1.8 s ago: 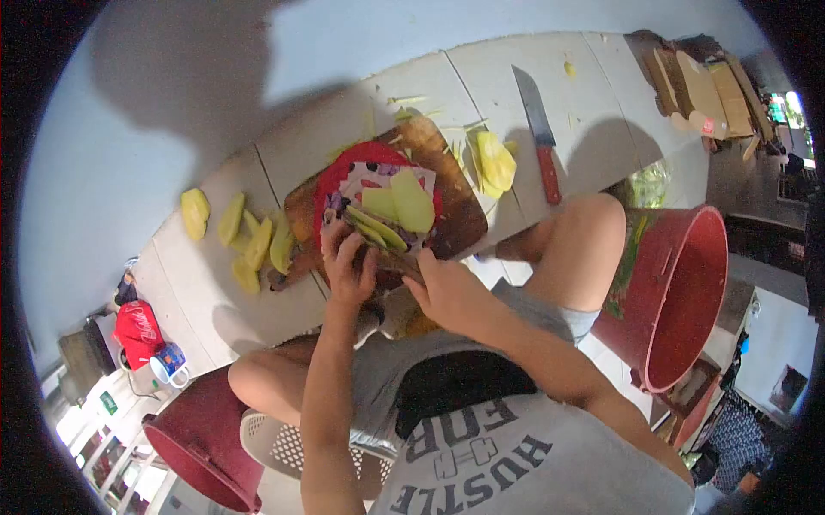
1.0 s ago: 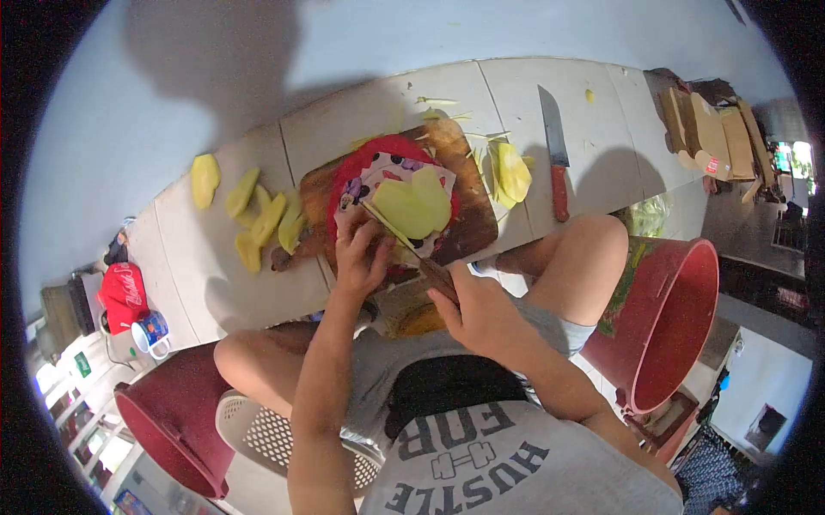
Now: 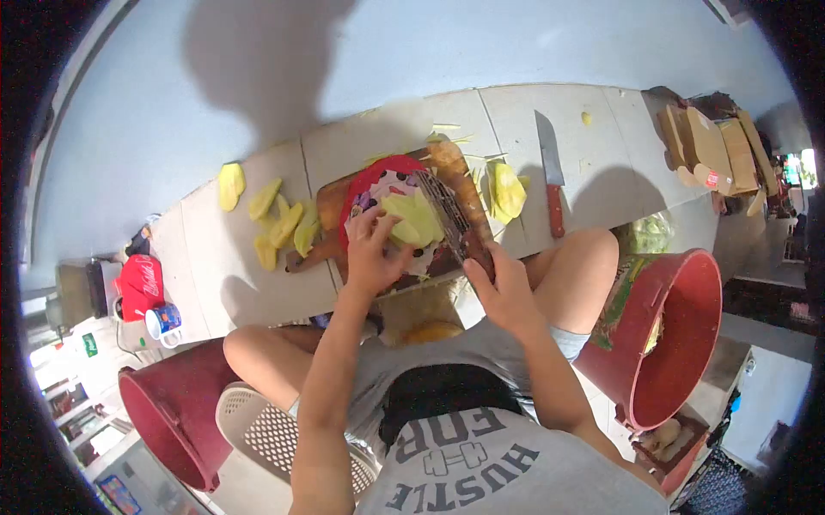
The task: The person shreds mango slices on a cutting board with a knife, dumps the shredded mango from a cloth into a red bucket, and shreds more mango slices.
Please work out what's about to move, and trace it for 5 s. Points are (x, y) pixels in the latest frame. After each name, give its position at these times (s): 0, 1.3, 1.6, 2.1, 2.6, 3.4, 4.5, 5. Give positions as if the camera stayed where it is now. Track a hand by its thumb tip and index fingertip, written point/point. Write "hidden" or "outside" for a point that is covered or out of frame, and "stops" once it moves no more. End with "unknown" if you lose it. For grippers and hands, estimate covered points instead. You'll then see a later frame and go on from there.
brown-handled knife: (456, 225) (443, 244) (431, 246) (415, 242) (410, 237) (402, 239) (399, 249) (401, 255)
bunch of mango slices: (412, 219) (397, 236) (398, 235) (397, 230) (396, 225) (396, 224) (402, 226) (403, 227)
left hand: (406, 239)/(391, 215) (395, 262)/(389, 234) (388, 263)/(393, 240) (389, 256)/(396, 231) (390, 261)/(390, 243) stops
right hand: (468, 261)/(479, 248) (453, 265)/(470, 259) (442, 271)/(461, 267) (432, 269)/(453, 259) (424, 268)/(442, 255) (423, 265)/(438, 250) (422, 268)/(438, 253) (424, 274)/(440, 257)

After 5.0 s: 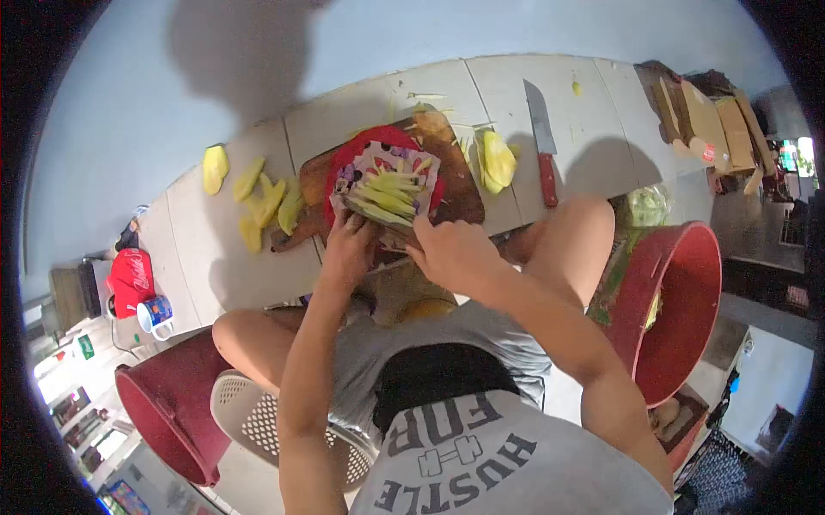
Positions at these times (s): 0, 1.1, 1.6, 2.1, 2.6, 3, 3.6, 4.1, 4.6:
brown-handled knife: (387, 225) (387, 235) (384, 239) (383, 233) (384, 235) (381, 238) (419, 210) (404, 217) (383, 230)
left hand: (370, 231)/(378, 210) (367, 239)/(373, 225) (368, 246)/(373, 231) (367, 240)/(371, 224) (365, 240)/(368, 224) (367, 246)/(368, 232) (346, 207)/(343, 192) (359, 225)/(357, 214) (371, 241)/(371, 229)
right hand: (411, 244)/(428, 225) (414, 262)/(433, 248) (408, 265)/(428, 252) (405, 261)/(424, 249) (401, 263)/(420, 251) (399, 266)/(420, 253) (436, 246)/(453, 237) (417, 246)/(436, 234) (400, 252)/(421, 237)

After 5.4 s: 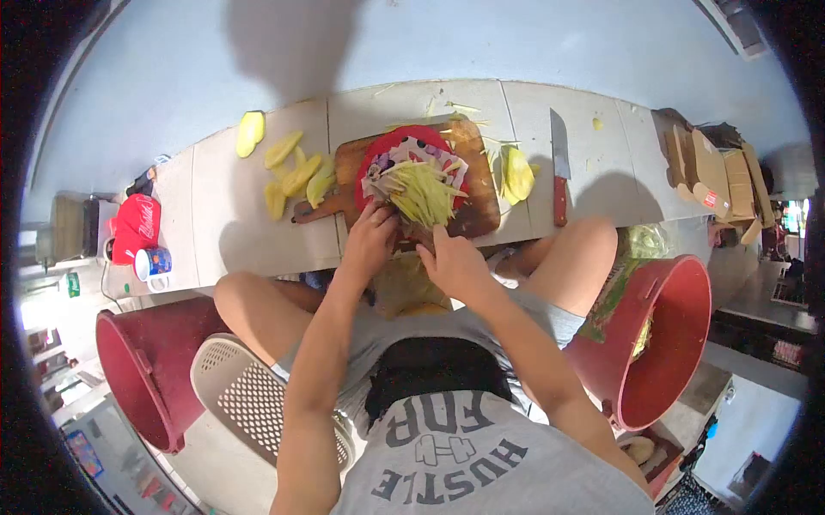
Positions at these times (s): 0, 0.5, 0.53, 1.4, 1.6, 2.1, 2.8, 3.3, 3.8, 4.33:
brown-handled knife: (406, 223) (414, 212) (416, 211) (430, 218) (432, 217) (446, 220) (484, 160) (494, 157) (453, 118) (441, 118)
left hand: (392, 229)/(396, 219) (402, 219)/(402, 207) (402, 219)/(401, 207) (405, 241)/(430, 214) (410, 250)/(446, 224) (397, 235)/(436, 202) (398, 241)/(381, 215) (398, 251)/(398, 242) (372, 232)/(363, 221) (385, 210)/(382, 210)
right hand: (419, 247)/(438, 241) (431, 237)/(448, 228) (431, 236)/(449, 227) (465, 249)/(460, 229) (461, 254)/(456, 232) (471, 257)/(465, 233) (491, 209)/(501, 187) (502, 204)/(509, 182) (458, 159)/(469, 136) (444, 165)/(457, 140)

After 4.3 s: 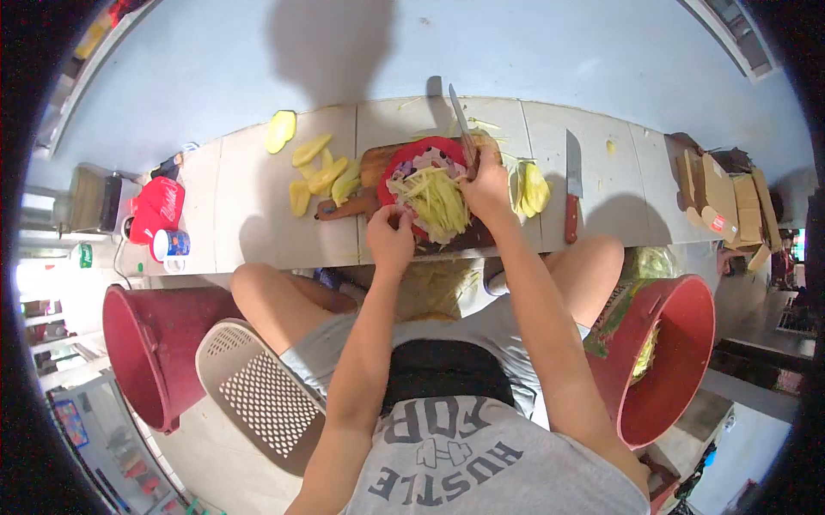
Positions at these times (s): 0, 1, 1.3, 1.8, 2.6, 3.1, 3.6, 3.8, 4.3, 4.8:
brown-handled knife: (464, 131) (746, 329) (728, 348) (724, 325) (461, 202) (439, 208) (444, 206) (445, 212) (441, 219) (438, 219)
red cartoon-print cloth: (427, 191) (677, 305) (664, 310) (522, 155) (418, 193) stops
bunch of mango slices: (436, 200) (680, 348) (658, 361) (658, 361) hidden hidden hidden hidden hidden hidden
peeled mango piece: (280, 131) (280, 131) (280, 131) (280, 131) (280, 131) (283, 122) (367, 157) (411, 193) (414, 204) (416, 203)
left hand: (406, 213)/(403, 213) (691, 315)/(688, 312) (683, 307)/(684, 307) (549, 148)/(552, 150) (289, 158)/(281, 154) (295, 130)/(272, 127) (376, 178)/(371, 142) (404, 207)/(405, 176) (420, 226)/(411, 204) (416, 221)/(405, 195)
right hand: (464, 175)/(478, 152) (721, 334)/(729, 339) (706, 348)/(715, 353) (707, 333)/(714, 332) (473, 236)/(482, 223) (448, 238)/(461, 233) (454, 238)/(467, 232) (450, 240)/(462, 233) (446, 251)/(459, 249) (448, 265)/(466, 255)

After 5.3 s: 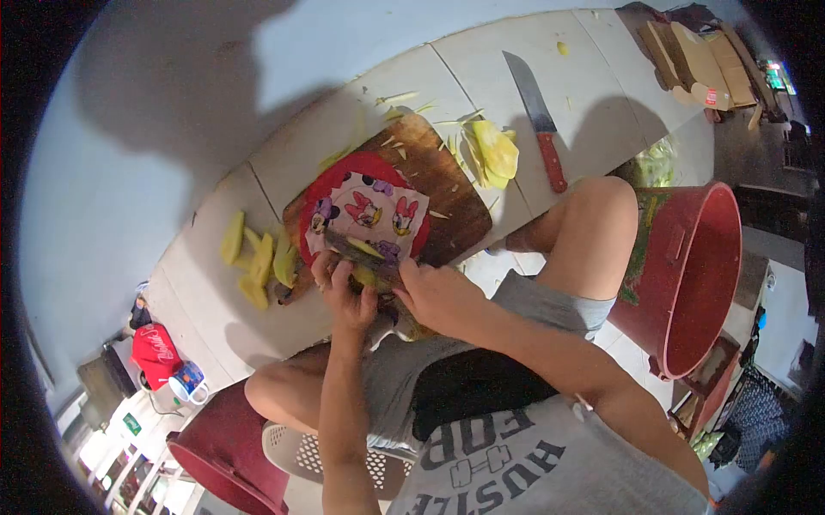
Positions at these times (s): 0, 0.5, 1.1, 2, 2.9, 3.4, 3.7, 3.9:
brown-handled knife: (367, 260) (376, 283) (374, 283) (374, 276) (375, 292) (370, 269) (382, 303) (384, 306)
peeled mango piece: (363, 260) (365, 261) (370, 248) stops
right hand: (399, 297)/(416, 283) (414, 319)/(432, 302) (413, 318)/(430, 300) (406, 307)/(423, 292) (413, 331)/(432, 313) (396, 299)/(413, 287) (409, 333)/(429, 316) (409, 335)/(430, 320)

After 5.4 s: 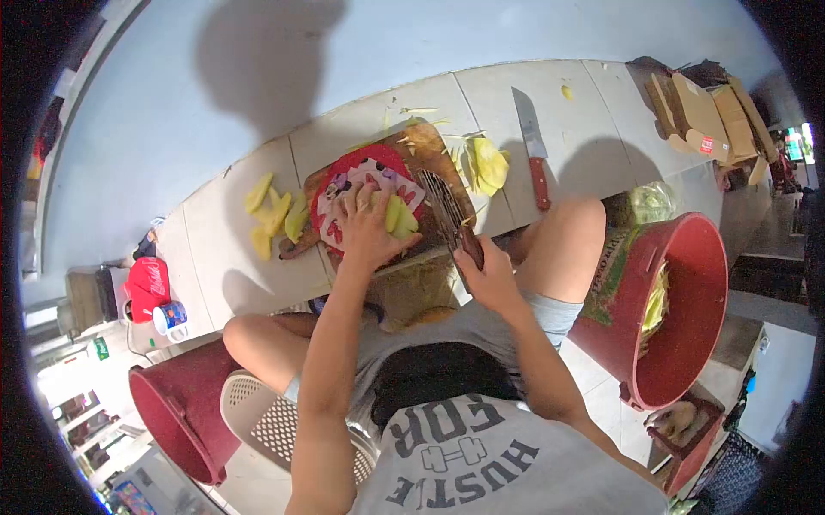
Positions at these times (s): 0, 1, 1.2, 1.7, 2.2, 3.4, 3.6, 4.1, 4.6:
brown-handled knife: (449, 216) (449, 222) (450, 221) (445, 222) (427, 223) (369, 206) (359, 206) (356, 209) (359, 213)
peeled mango piece: (397, 215) (391, 216) (382, 214) (378, 213) (365, 218) (371, 214) (369, 212) (365, 207) (364, 205)
left hand: (414, 234)/(393, 186) (397, 239)/(412, 206) (392, 222)/(383, 191) (396, 225)/(392, 202) (371, 227)/(363, 199) (374, 245)/(370, 215) (373, 249)/(371, 221) (372, 246)/(369, 220) (367, 242)/(368, 229)
right hand: (458, 253)/(470, 240) (456, 257)/(467, 248) (457, 258)/(468, 252) (454, 258)/(465, 249) (437, 257)/(448, 241) (401, 228)/(410, 212) (394, 228)/(405, 212) stops

